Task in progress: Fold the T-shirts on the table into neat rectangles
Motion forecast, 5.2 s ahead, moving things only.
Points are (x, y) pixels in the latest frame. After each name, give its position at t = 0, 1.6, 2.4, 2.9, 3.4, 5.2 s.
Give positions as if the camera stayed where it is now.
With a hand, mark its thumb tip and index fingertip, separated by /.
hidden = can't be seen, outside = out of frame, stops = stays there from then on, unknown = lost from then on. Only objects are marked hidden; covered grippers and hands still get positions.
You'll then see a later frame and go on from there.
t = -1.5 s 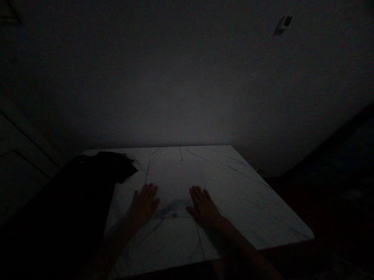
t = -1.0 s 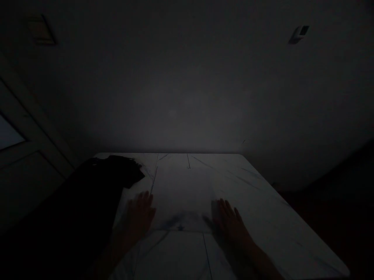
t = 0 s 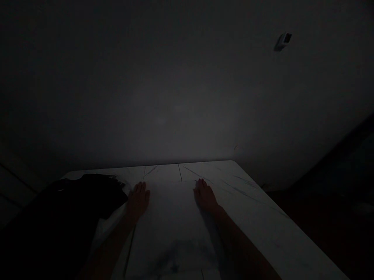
folded white T-shirt: (171, 224) (200, 212) (231, 185) (247, 205) stops
plain black T-shirt: (56, 227) (56, 227) hidden hidden hidden outside
left hand: (147, 192)/(146, 184) (178, 196)/(172, 191) (211, 180)/(208, 176) (225, 200)/(219, 186) (235, 197)/(235, 183) unknown
right hand: (197, 190)/(199, 180) (225, 192)/(223, 187) (255, 175)/(254, 177) (272, 193)/(270, 193) (267, 191)/(265, 182) (97, 188)/(103, 183)

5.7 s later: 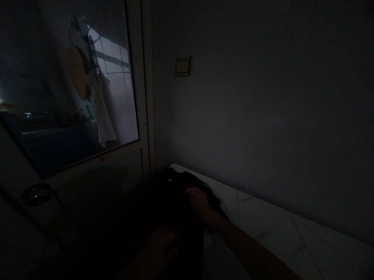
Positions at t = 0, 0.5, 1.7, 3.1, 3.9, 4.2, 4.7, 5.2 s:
plain black T-shirt: (161, 226) (166, 224) outside (266, 266) (265, 264) (270, 265) (263, 259) (265, 257)
left hand: (171, 237)/(177, 229) (163, 183)/(171, 177) (289, 237)/(276, 231) (238, 196)/(232, 195) (221, 185)/(214, 184) (233, 187)/(227, 183) (252, 205)/(244, 194) (238, 184)/(236, 185)
right hand: (191, 195)/(184, 192) (189, 211)/(183, 209) outside (344, 247)/(349, 251) (360, 249)/(366, 257) (346, 236)/(340, 232) (312, 234)/(310, 222) (306, 214)/(301, 212)

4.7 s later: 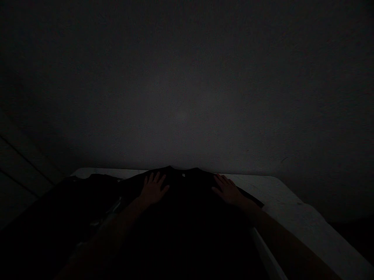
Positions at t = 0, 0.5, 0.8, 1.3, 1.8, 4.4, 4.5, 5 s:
plain black T-shirt: (184, 229) (187, 224) (186, 220) (186, 223) (182, 271) stops
left hand: (169, 186)/(165, 177) (160, 169)/(160, 170) (160, 168)/(159, 169) (161, 171)/(165, 169) (165, 196)/(164, 186) (259, 250)/(258, 230) (260, 246)/(258, 227) (260, 246)/(256, 224)
right hand: (213, 189)/(214, 178) (211, 173)/(209, 173) (212, 170)/(211, 171) (211, 170)/(210, 171) (223, 199)/(226, 189) outside outside unknown

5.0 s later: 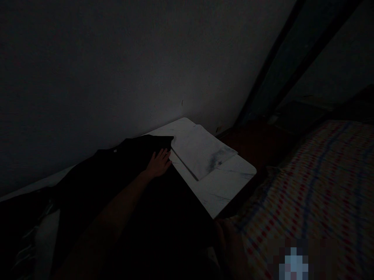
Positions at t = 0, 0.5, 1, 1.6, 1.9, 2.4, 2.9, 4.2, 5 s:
plain black T-shirt: (131, 208) (131, 208) (131, 208) (118, 202) (111, 199) (120, 193) (121, 194) (113, 195) (117, 194)
left hand: (171, 162)/(170, 153) (149, 181)/(150, 170) (97, 272)/(95, 247) (59, 216)/(64, 210) (58, 209)/(59, 201) (67, 212)/(62, 205) (67, 207)/(69, 205) (56, 212)/(52, 209) (52, 214)/(55, 207)
right hand: (215, 223)/(212, 227) (193, 207)/(190, 195) (161, 177)/(161, 169) (49, 197)/(55, 194) unknown

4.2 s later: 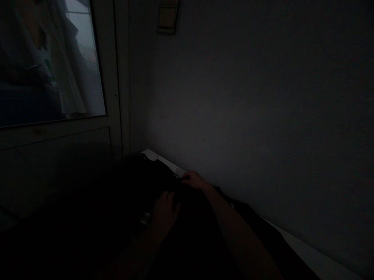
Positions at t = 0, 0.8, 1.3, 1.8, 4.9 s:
plain black T-shirt: (207, 245) (208, 247) (216, 259) (224, 259) outside
left hand: (176, 201)/(174, 193) (174, 199)/(176, 194) (175, 200)/(180, 186) (219, 201)/(218, 192) outside
right hand: (181, 183)/(180, 180) (189, 185)/(189, 183) (211, 202)/(207, 192) (244, 214)/(244, 206) unknown

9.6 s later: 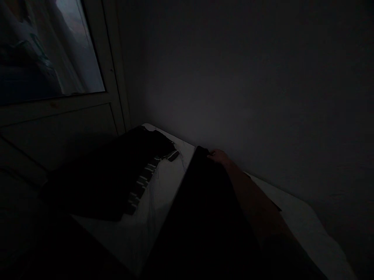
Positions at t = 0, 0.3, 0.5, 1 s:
plain black T-shirt: (213, 222) (213, 233) (213, 245) (218, 254)
right hand: (207, 158)/(209, 156) (198, 220)/(195, 217) outside outside

